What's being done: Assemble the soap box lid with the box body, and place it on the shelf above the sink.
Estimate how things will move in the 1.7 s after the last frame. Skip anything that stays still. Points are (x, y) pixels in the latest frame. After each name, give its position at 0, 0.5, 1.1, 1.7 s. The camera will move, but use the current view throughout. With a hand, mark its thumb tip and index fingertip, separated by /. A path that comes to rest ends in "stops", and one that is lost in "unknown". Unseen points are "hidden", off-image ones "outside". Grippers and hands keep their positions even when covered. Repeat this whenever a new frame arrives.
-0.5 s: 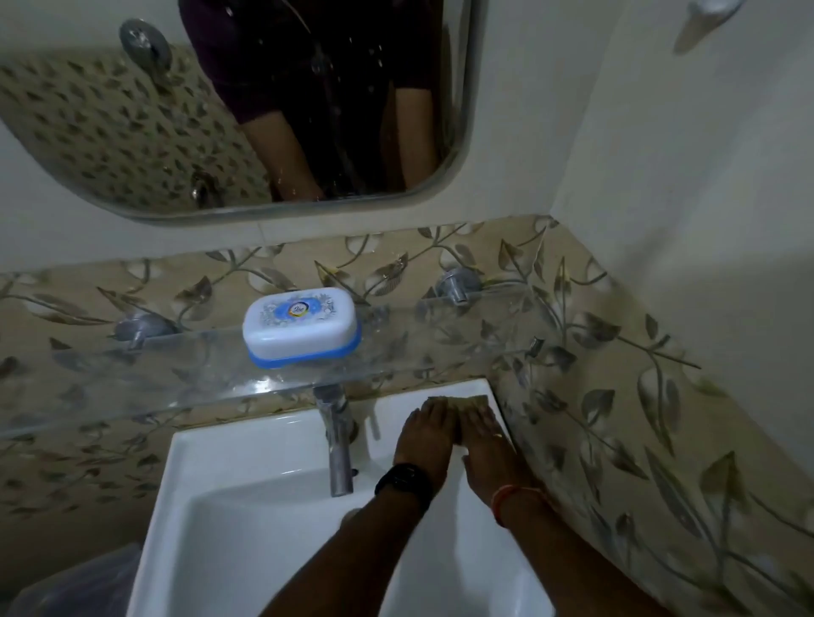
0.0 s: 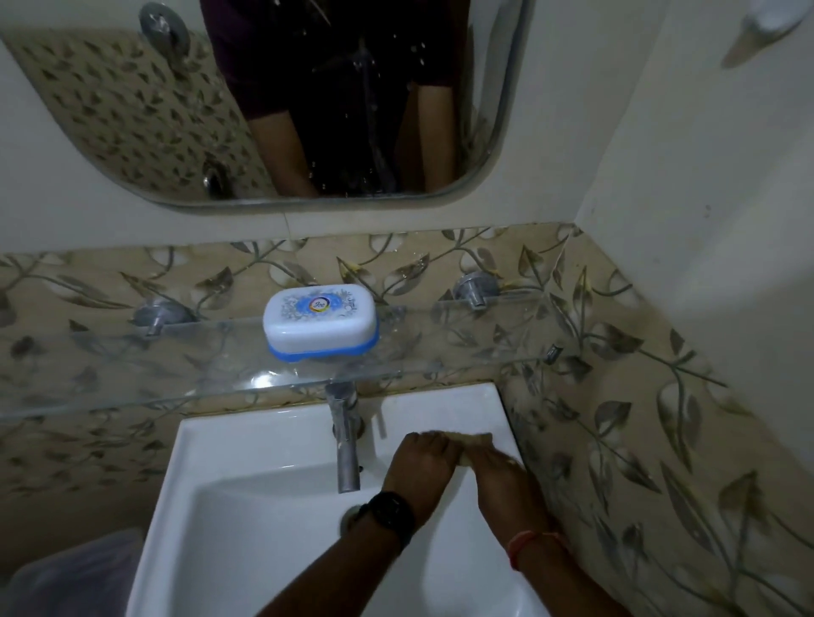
yellowish-green sponge pad: (466, 444) outside outside (63, 591)
left hand: (435, 477)/(449, 472) outside outside (46, 616)/(57, 590)
right hand: (483, 491)/(465, 457) outside outside outside/(74, 591)

